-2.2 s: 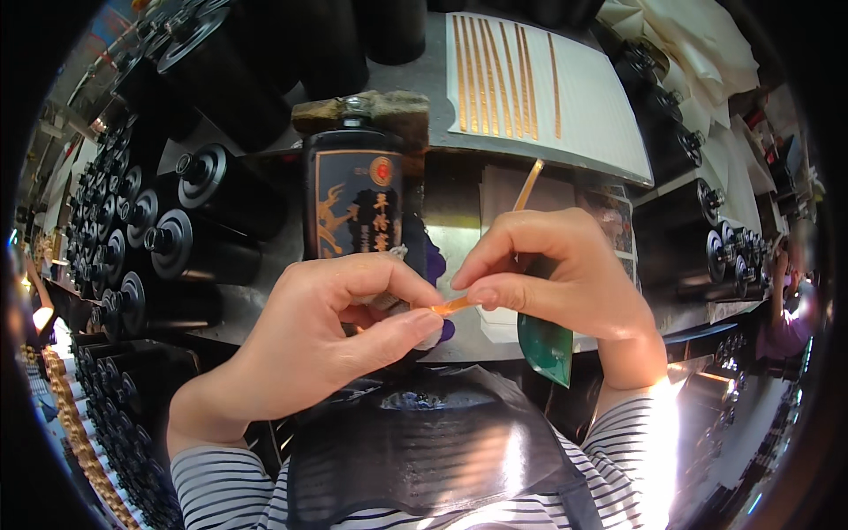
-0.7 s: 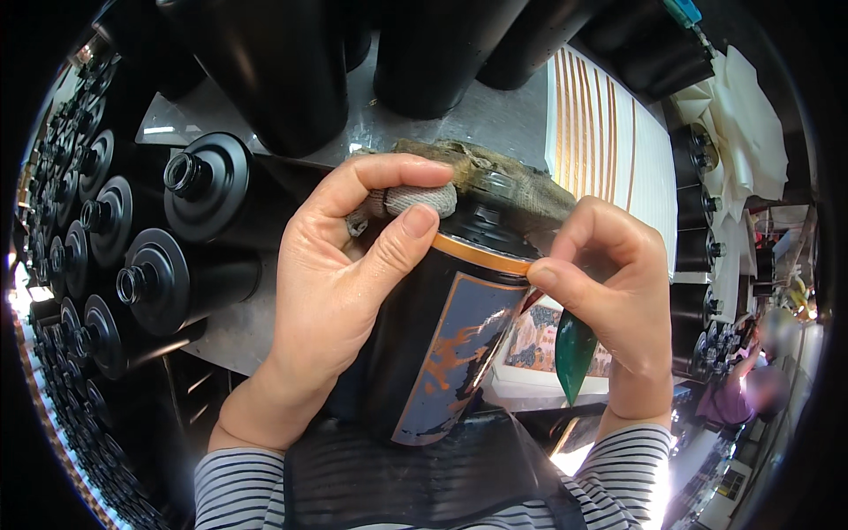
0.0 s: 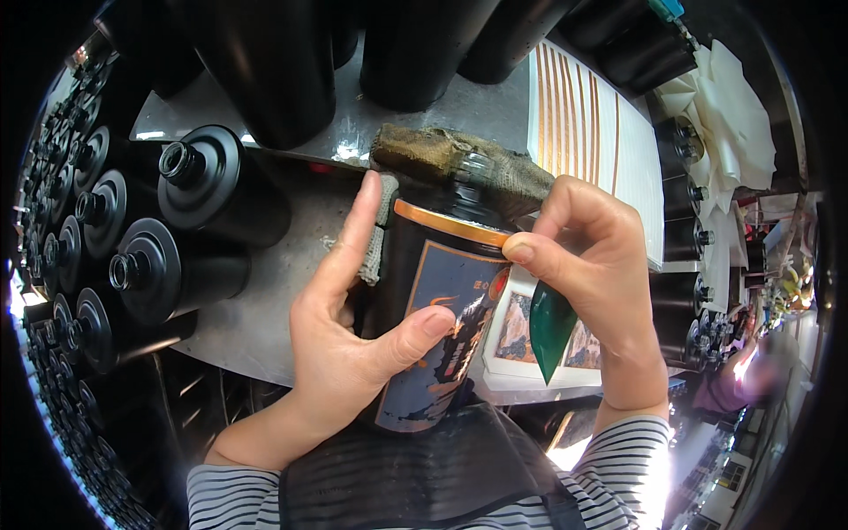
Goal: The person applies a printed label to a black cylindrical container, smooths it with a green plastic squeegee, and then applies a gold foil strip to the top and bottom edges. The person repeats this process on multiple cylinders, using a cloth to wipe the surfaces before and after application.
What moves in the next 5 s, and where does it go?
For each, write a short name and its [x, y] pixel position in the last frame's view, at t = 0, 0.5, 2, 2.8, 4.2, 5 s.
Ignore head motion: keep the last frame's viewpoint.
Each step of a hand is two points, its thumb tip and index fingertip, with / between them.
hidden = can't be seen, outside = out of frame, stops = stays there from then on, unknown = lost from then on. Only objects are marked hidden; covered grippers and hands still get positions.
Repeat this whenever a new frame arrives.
black cylindrical bottle with dragon label: [435, 315] [439, 282] [467, 334] [434, 322] [445, 324] [461, 318]
gold foil strip: [490, 237] [484, 234] [516, 235] [469, 223] [467, 223] [490, 236]
green plastic squeegee: [551, 327] [572, 322] [575, 326] [567, 342] [549, 331] [537, 336]
left hand: [466, 313]/[412, 194] [475, 318]/[546, 272] [466, 354]/[501, 227] [471, 344]/[387, 191] [457, 340]/[424, 207] [436, 324]/[475, 237]
right hand: [509, 240]/[534, 251] [556, 208]/[536, 234] [544, 234]/[537, 244] [540, 249]/[537, 252] [525, 240]/[526, 245] [510, 241]/[516, 245]

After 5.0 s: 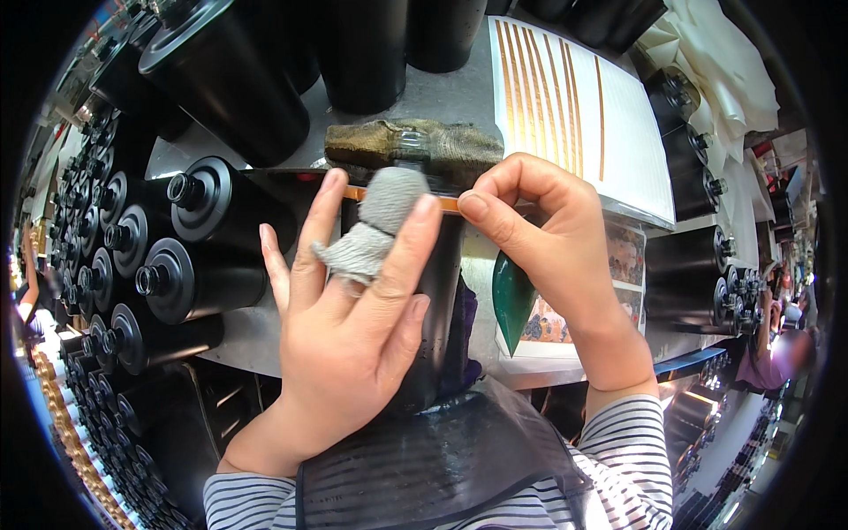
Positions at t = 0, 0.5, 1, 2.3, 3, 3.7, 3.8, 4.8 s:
black cylindrical bottle with dragon label: [427, 285] [398, 291] [402, 286] [402, 294] [405, 287] [404, 298] [404, 298] [419, 318]
gold foil strip: [443, 203] [409, 195] [411, 200] [418, 212] [426, 212] [423, 213] [422, 212] hidden
green plastic squeegee: [511, 298] [490, 379] [489, 369] hidden hidden hidden hidden [506, 237]
left hand: [406, 294]/[423, 205] [393, 304]/[329, 179] [393, 273]/[351, 157] [411, 209]/[392, 195] [417, 211]/[403, 198] [419, 207]/[404, 195] [421, 203]/[405, 192] [410, 254]/[455, 198]
right hand: [463, 204]/[476, 209] [465, 301]/[473, 226] [444, 312]/[471, 210] [443, 299]/[451, 197] [442, 301]/[451, 201] [434, 311]/[454, 198] [433, 309]/[453, 196] [521, 220]/[533, 204]

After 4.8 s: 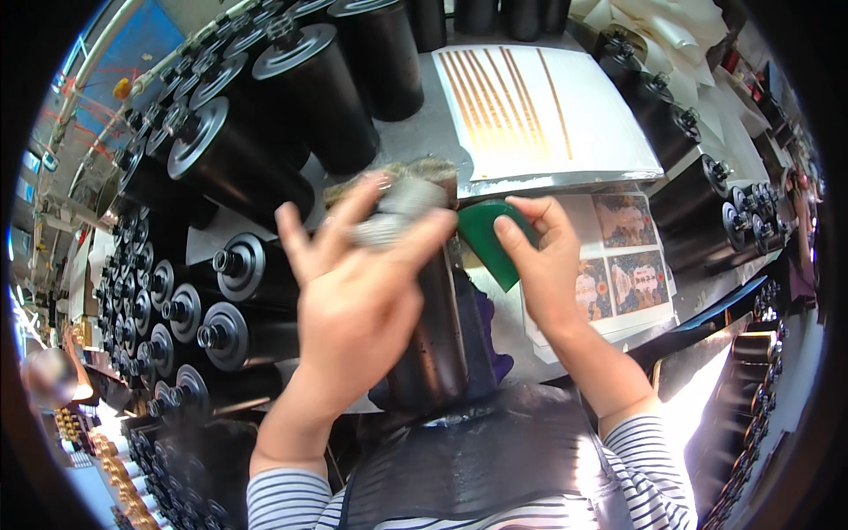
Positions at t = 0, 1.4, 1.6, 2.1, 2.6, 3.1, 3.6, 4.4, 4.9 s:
black cylindrical bottle with dragon label: [424, 318] [414, 305] [404, 300] [415, 339] [399, 283] [443, 294] [441, 309] stops
gold foil strip: hidden [413, 229] [390, 225] [392, 220] [388, 219] [427, 214] [427, 224] hidden hidden
gold foil strip: [556, 102] [556, 102] [556, 102] [559, 100] [561, 99] [564, 97] [583, 305] [445, 405] [436, 401]
green plastic squeegee: [493, 238] [479, 236] [506, 228] [545, 205] [387, 366] [617, 219] [597, 285] [522, 432] [511, 425]
left hand: [408, 271]/[424, 219] [399, 218]/[402, 219] [384, 247]/[358, 212] [448, 267]/[453, 221] [404, 313]/[371, 246] [438, 308]/[477, 270] [534, 402]/[542, 393] [407, 408]/[391, 410] [404, 402]/[385, 397]
right hand: [500, 220]/[508, 203] [490, 214]/[513, 198] [512, 221]/[538, 208] [569, 186]/[566, 180] [405, 347]/[399, 317] [582, 186]/[586, 154] [551, 405]/[561, 377] [477, 405]/[485, 395] [466, 389]/[481, 382]

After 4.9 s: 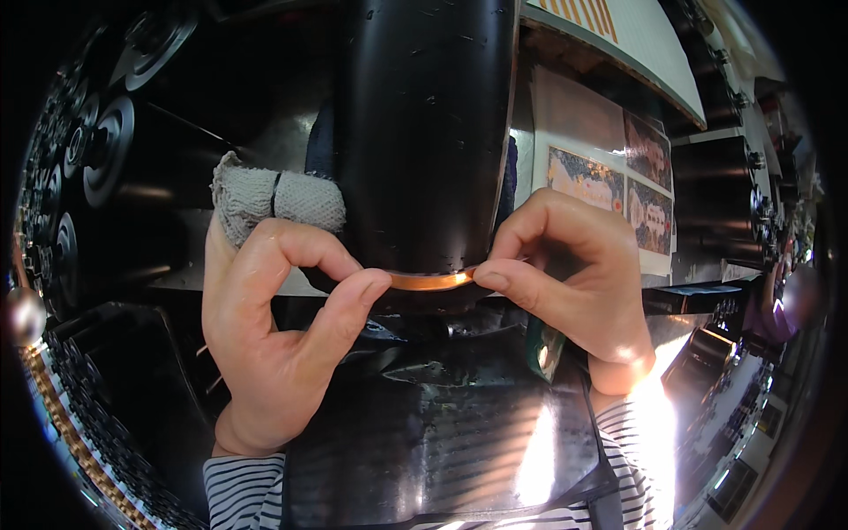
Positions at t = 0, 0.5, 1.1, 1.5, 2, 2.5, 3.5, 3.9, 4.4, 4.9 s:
black cylindrical bottle with dragon label: [427, 119] [432, 125] [445, 117] [441, 119] [407, 118] [400, 115] [405, 128] [402, 117] [408, 118] [402, 135]
gold foil strip: [431, 282] [425, 282] [415, 281] [438, 280] [408, 275] [422, 281] [412, 280] [415, 274] [367, 271] [405, 284]
green plastic squeegee: [545, 347] [540, 342] [543, 345] [541, 338] [545, 326] [549, 337] [555, 331] [547, 339] [562, 337] [549, 333]
left hand: [363, 280]/[331, 266] [386, 264]/[324, 140] [357, 311]/[375, 259] [370, 318]/[402, 273] [425, 305]/[464, 278] [379, 292]/[329, 221] [417, 304]/[455, 284] [386, 276]/[320, 193] [440, 277]/[448, 228] [411, 308]/[454, 286]
right hand: [476, 272]/[500, 265] [473, 272]/[507, 266] [477, 271]/[511, 261] [475, 266]/[513, 261] [489, 225]/[494, 238] [472, 262]/[487, 259] [495, 244]/[495, 247] [474, 272]/[490, 263] [502, 237]/[503, 246] [485, 256]/[492, 252]

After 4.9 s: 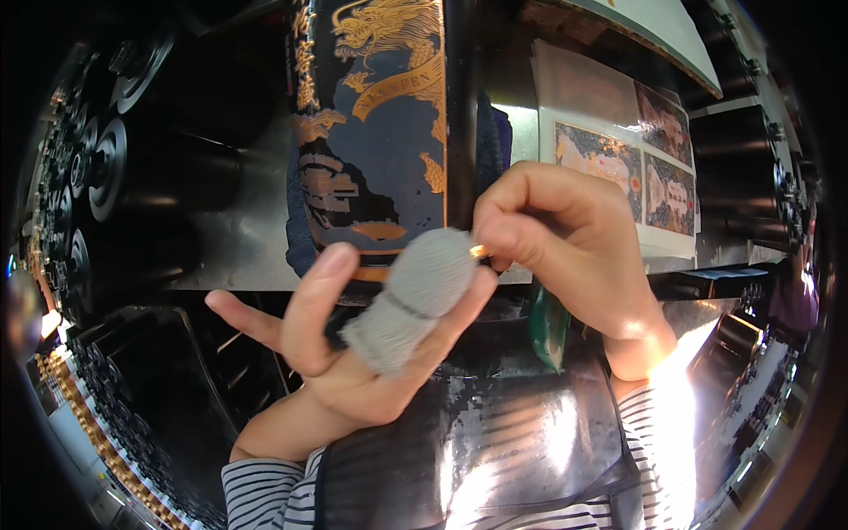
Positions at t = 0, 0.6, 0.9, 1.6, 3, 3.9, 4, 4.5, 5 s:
black cylindrical bottle with dragon label: [384, 119] [384, 119] [393, 105] [386, 103] [391, 68] [384, 93] [381, 93] [387, 102] [390, 111]
gold foil strip: [375, 274] [416, 263] [401, 262] [404, 267] [439, 251] [419, 269] [428, 267] [401, 261] [364, 265]
green plastic squeegee: [549, 325] [544, 331] [573, 337] [569, 337] [552, 360] [539, 339] [539, 341] [535, 202] [493, 281]
left hand: [405, 298]/[446, 274] [372, 310]/[381, 259] [431, 270]/[459, 234] [425, 284]/[449, 251] [404, 306]/[379, 189] [407, 250]/[280, 88] [414, 253]/[281, 82] [395, 232]/[348, 72] [338, 294]/[302, 218]
right hand: [473, 240]/[483, 236] [461, 257]/[480, 250] [500, 235]/[494, 236] [495, 240]/[489, 247] [475, 258]/[488, 241] [448, 263]/[480, 241] [451, 262]/[483, 243] [564, 194]/[567, 156] [518, 304]/[531, 295]

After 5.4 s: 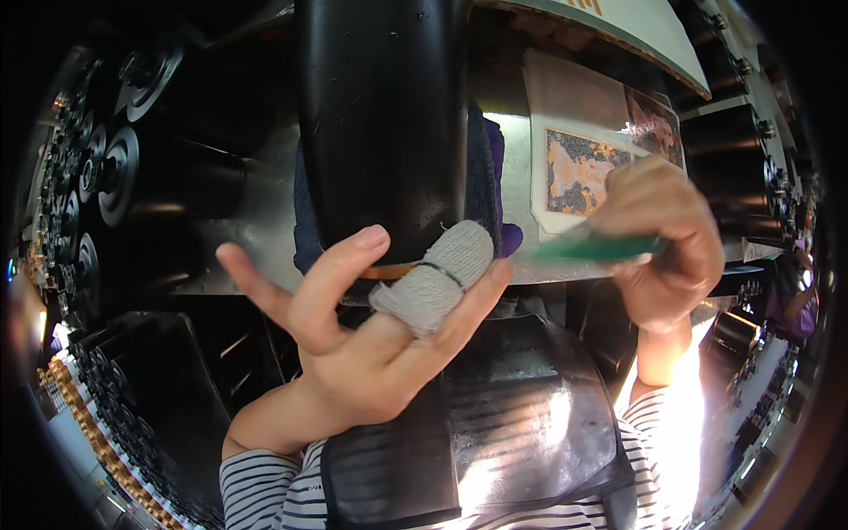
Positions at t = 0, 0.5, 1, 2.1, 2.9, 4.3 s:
black cylindrical bottle with dragon label: [384, 119] [479, 64] [376, 125] [744, 354] hidden hidden
gold foil strip: hidden outside outside [750, 354] hidden hidden
gold foil strip: [391, 270] [432, 247] [364, 249] [728, 349] hidden hidden
green plastic squeegee: [596, 248] outside outside [712, 373] hidden hidden
plain black cylindrical bottle: hidden hidden [781, 177] [749, 185] [677, 233] [345, 117]
left hand: [411, 298]/[452, 281] [433, 270]/[490, 241] [158, 160]/[164, 64] [763, 193]/[766, 181] unknown
right hand: [569, 294]/[571, 247] outside outside [737, 358]/[735, 357] [560, 359]/[675, 199] [684, 148]/[689, 153]

